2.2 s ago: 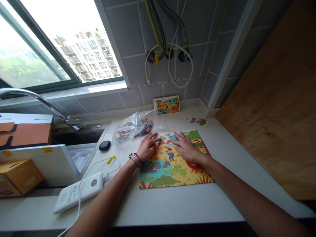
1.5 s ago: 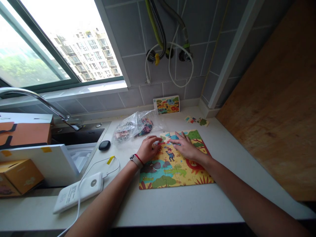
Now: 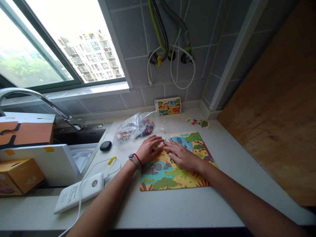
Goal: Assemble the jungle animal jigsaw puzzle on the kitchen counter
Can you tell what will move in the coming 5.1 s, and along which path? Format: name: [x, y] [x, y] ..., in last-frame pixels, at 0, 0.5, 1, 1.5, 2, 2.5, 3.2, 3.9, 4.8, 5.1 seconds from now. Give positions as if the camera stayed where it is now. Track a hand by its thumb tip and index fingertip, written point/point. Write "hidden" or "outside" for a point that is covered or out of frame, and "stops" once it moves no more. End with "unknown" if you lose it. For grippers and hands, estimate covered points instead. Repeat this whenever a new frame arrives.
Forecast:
jungle animal jigsaw puzzle: [177, 163] [177, 163] [177, 163] [177, 163] [179, 164] [187, 167] stops
puzzle piece with red and blue patches: [193, 122] [193, 122] [193, 122] [193, 122] [193, 122] [193, 122] [188, 122] [184, 122] [161, 145] [161, 146]
left hand: [162, 148]/[165, 142] [158, 143]/[161, 140] [158, 143]/[161, 140] [158, 143]/[161, 141] [152, 144]/[160, 139] [159, 146]/[165, 140] [149, 140]/[156, 132] [149, 137]/[154, 132] [156, 139]/[158, 139] [158, 140]/[158, 138]
right hand: [169, 154]/[161, 149] [169, 155]/[163, 145] [168, 156]/[163, 147] [168, 156]/[163, 148] [165, 159]/[165, 145] [178, 162]/[176, 147] [186, 130]/[185, 124] [185, 125]/[188, 120] [164, 144]/[166, 141] [163, 144]/[167, 143]

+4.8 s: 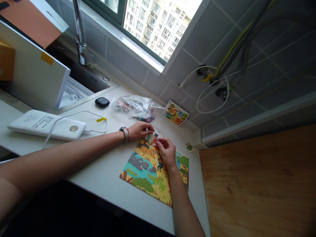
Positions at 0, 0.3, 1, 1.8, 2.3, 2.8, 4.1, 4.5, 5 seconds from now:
puzzle piece with red and blue patches: [156, 140] [155, 141] [163, 144] [160, 144] stops
puzzle piece with green tree: [189, 146] [189, 146] [189, 146] [189, 146] [189, 146] [189, 147] [166, 146] [153, 149] [151, 137]
left hand: [153, 132]/[153, 133] [155, 134]/[155, 133] [154, 141]/[156, 141] [153, 142]/[154, 143] [153, 141]/[154, 143] [153, 140]/[154, 142] [150, 155]/[158, 150] [152, 155]/[156, 150] [149, 137]/[152, 134]
right hand: [157, 141]/[158, 140] [157, 141]/[158, 142] [166, 145]/[169, 149] [180, 139]/[175, 142] [174, 138]/[169, 139] [185, 148]/[190, 146] [172, 140]/[168, 142] [171, 141]/[167, 142] [169, 143]/[165, 143]

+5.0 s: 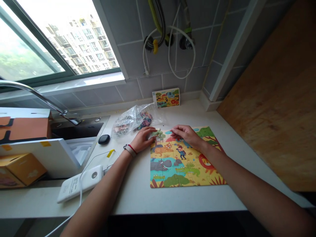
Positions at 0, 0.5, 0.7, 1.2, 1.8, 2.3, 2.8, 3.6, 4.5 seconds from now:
left hand: [155, 137]/[157, 133] [155, 137]/[157, 135] [155, 138]/[157, 136] [155, 137]/[158, 135] [154, 136]/[156, 137] [155, 135]/[156, 139] [157, 138]/[156, 140] [158, 138]/[160, 135] [155, 134]/[157, 131]
right hand: [171, 130]/[171, 132] [170, 131]/[170, 133] [171, 131]/[171, 133] [170, 131]/[170, 133] [170, 131]/[170, 134] [170, 132]/[170, 134] [170, 131]/[170, 134] [169, 132]/[170, 135] [167, 136]/[167, 132]

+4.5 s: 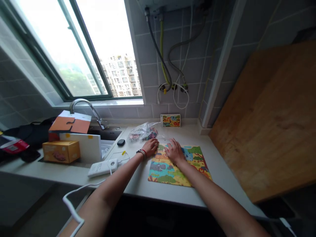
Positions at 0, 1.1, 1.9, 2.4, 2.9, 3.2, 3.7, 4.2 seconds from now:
left hand: [157, 145]/[159, 144] [167, 159]/[165, 150] [167, 158]/[164, 149] [166, 158]/[165, 154] [168, 162]/[167, 160] [169, 161]/[168, 158] [162, 145]/[162, 137] unknown
right hand: [166, 148]/[166, 145] [173, 157]/[177, 152] [177, 156]/[182, 148] [178, 155]/[183, 148] [181, 156]/[183, 151] [179, 156]/[181, 153] [174, 158]/[176, 157] [177, 159]/[176, 158]

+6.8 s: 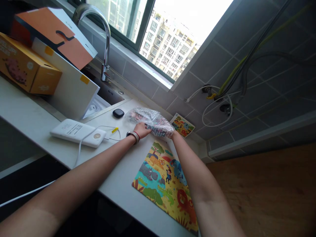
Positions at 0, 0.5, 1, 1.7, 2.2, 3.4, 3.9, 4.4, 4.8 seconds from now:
handful of colorful puzzle pieces: hidden [159, 133] [159, 136] [181, 148] [190, 154] [187, 160] stops
handful of colorful puzzle pieces: hidden hidden hidden [160, 130] [160, 130] [162, 131] [158, 133] [162, 134] [169, 145]

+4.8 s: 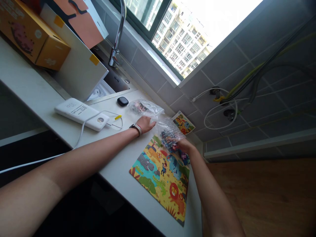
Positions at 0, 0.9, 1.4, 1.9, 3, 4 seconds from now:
clear plastic bag: [154, 118] [153, 118] [153, 116] [150, 112] stops
handful of colorful puzzle pieces: [170, 140] [170, 142] [176, 144] [186, 150] stops
puzzle reference picture card: [183, 123] [183, 123] [183, 123] [183, 123] [185, 125] [176, 147]
left hand: [155, 123]/[152, 122] [158, 136]/[159, 126] [157, 131]/[156, 124] [152, 123]/[147, 120] [162, 133]/[166, 129] [168, 135]/[162, 135]
right hand: [169, 139]/[169, 136] [168, 144]/[167, 142] [176, 144]/[175, 142] [188, 149]/[191, 148] [190, 130]/[192, 131] [183, 161]/[180, 159]

